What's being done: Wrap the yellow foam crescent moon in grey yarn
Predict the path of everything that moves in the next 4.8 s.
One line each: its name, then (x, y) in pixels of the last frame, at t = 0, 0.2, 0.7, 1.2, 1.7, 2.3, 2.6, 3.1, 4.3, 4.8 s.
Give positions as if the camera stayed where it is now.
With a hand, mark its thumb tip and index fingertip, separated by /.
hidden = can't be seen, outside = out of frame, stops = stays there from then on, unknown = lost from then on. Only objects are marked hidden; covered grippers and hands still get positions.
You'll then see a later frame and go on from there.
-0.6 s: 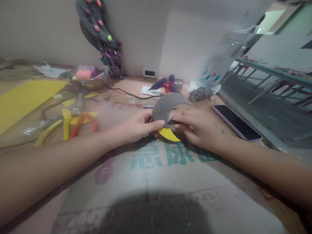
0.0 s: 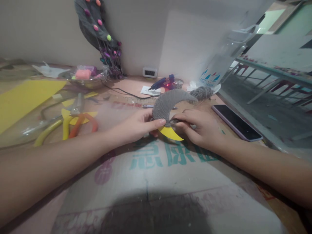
yellow foam crescent wrapped in grey yarn: (162, 108) (162, 108) (161, 109) (161, 109) (163, 107) (158, 98) (166, 104) (168, 109) (166, 113) (165, 112)
slim metal craft tool: (175, 121) (175, 121) (174, 121) (175, 122) (178, 120) (174, 108) (182, 110) (181, 122) (183, 120) (179, 121)
left hand: (169, 124)/(165, 126) (169, 123)/(165, 125) (169, 124)/(164, 125) (169, 124)/(164, 126) (169, 122)/(166, 126) (161, 111)/(162, 107) (169, 120)/(168, 118) (169, 125)/(168, 127) (170, 126)/(168, 130) (169, 125)/(166, 131)
right hand: (177, 124)/(172, 123) (176, 125)/(172, 123) (176, 125)/(171, 122) (176, 124)/(173, 124) (177, 124)/(172, 119) (180, 110)/(175, 107) (172, 116)/(172, 119) (170, 125)/(175, 130) (171, 123)/(177, 131) (169, 125)/(174, 129)

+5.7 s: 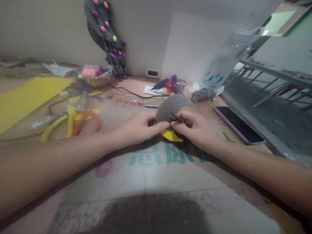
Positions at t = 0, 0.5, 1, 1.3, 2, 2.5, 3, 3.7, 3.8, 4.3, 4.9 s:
slim metal craft tool: (180, 120) (181, 122) (181, 118) (179, 121) (180, 121) (185, 114) (179, 122) stops
left hand: (169, 125)/(164, 132) (171, 130)/(171, 132) (170, 125)/(165, 131) (171, 125)/(166, 130) (172, 130)/(167, 132) (171, 126)/(162, 131) (170, 126)/(165, 129) (171, 127)/(163, 130) (171, 127)/(163, 131) (171, 127)/(165, 130) (171, 128)/(166, 130)
right hand: (170, 124)/(174, 128) (172, 128)/(177, 129) (171, 125)/(174, 126) (170, 127)/(174, 129) (171, 126)/(177, 129) (184, 120)/(176, 114) (180, 124)/(175, 120) (179, 123)/(173, 120) (180, 123)/(174, 120) (180, 125)/(175, 123) (178, 126)/(174, 122)

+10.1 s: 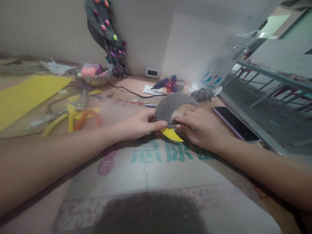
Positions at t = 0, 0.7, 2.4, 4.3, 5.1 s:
yellow foam crescent wrapped in grey yarn: (164, 109) (160, 104) (147, 110) (153, 99) (148, 95)
blue hot glue gun: (165, 83) (165, 83) (165, 83) (205, 103) (201, 105)
slim metal craft tool: (176, 123) (179, 107) (131, 97) (112, 93) (112, 93)
left hand: (170, 126)/(168, 128) (167, 118)/(165, 119) (165, 118)/(170, 116) (156, 101)/(152, 110) (153, 97)/(151, 106)
right hand: (178, 123)/(173, 122) (180, 111)/(174, 107) (144, 101)/(143, 100) (186, 110)/(183, 114) (185, 112)/(184, 116)

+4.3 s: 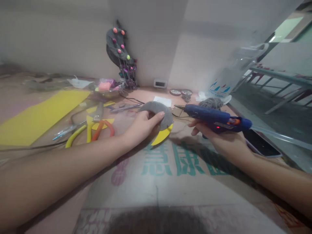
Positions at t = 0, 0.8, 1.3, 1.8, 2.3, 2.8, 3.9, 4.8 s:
yellow foam crescent wrapped in grey yarn: (162, 112) (158, 109) (160, 104) (158, 106) (164, 112) (167, 111) (168, 115) (156, 106)
blue hot glue gun: (214, 118) (210, 119) (209, 123) (208, 123) (206, 125) (210, 123) (212, 119) (207, 124)
left hand: (165, 113)/(161, 122) (163, 110)/(160, 118) (162, 109)/(161, 120) (163, 119)/(163, 118) (169, 126)/(169, 120) (166, 119)/(164, 123) (175, 124)/(169, 131) (166, 115)/(162, 117)
right hand: (195, 123)/(192, 126) (194, 125)/(192, 128) (193, 127)/(189, 127) (192, 128)/(188, 128) (190, 130)/(188, 129) (192, 129)/(191, 127) (193, 124)/(190, 123) (193, 129)/(188, 129)

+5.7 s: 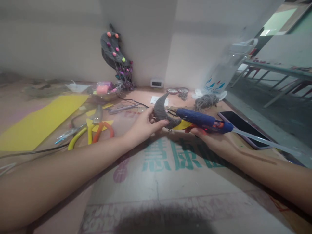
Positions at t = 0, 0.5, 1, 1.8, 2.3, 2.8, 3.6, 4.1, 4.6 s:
yellow foam crescent wrapped in grey yarn: (161, 111) (165, 117) (175, 125) (173, 124) (172, 125) (176, 126) (177, 126) (177, 124) (173, 120)
blue hot glue gun: (202, 121) (204, 114) (207, 109) (202, 108) stops
small white paper card: (156, 99) (156, 99) (156, 99) (161, 100) (158, 102) (157, 118) (160, 125) (162, 121) (160, 107)
left hand: (170, 121)/(166, 112) (165, 117)/(165, 115) (160, 118)/(162, 109) (159, 104)/(159, 99) (158, 106)/(156, 97) (156, 121)/(154, 115) (163, 128)/(159, 124) (164, 123)/(162, 121) (161, 107)/(159, 108)
right hand: (189, 127)/(188, 130) (192, 119)/(188, 124) (194, 115)/(193, 115) (191, 115)/(190, 115) (191, 114)/(189, 114) (190, 114)/(189, 114) (190, 116)/(189, 114) (190, 116)/(189, 114) (190, 117)/(188, 117)

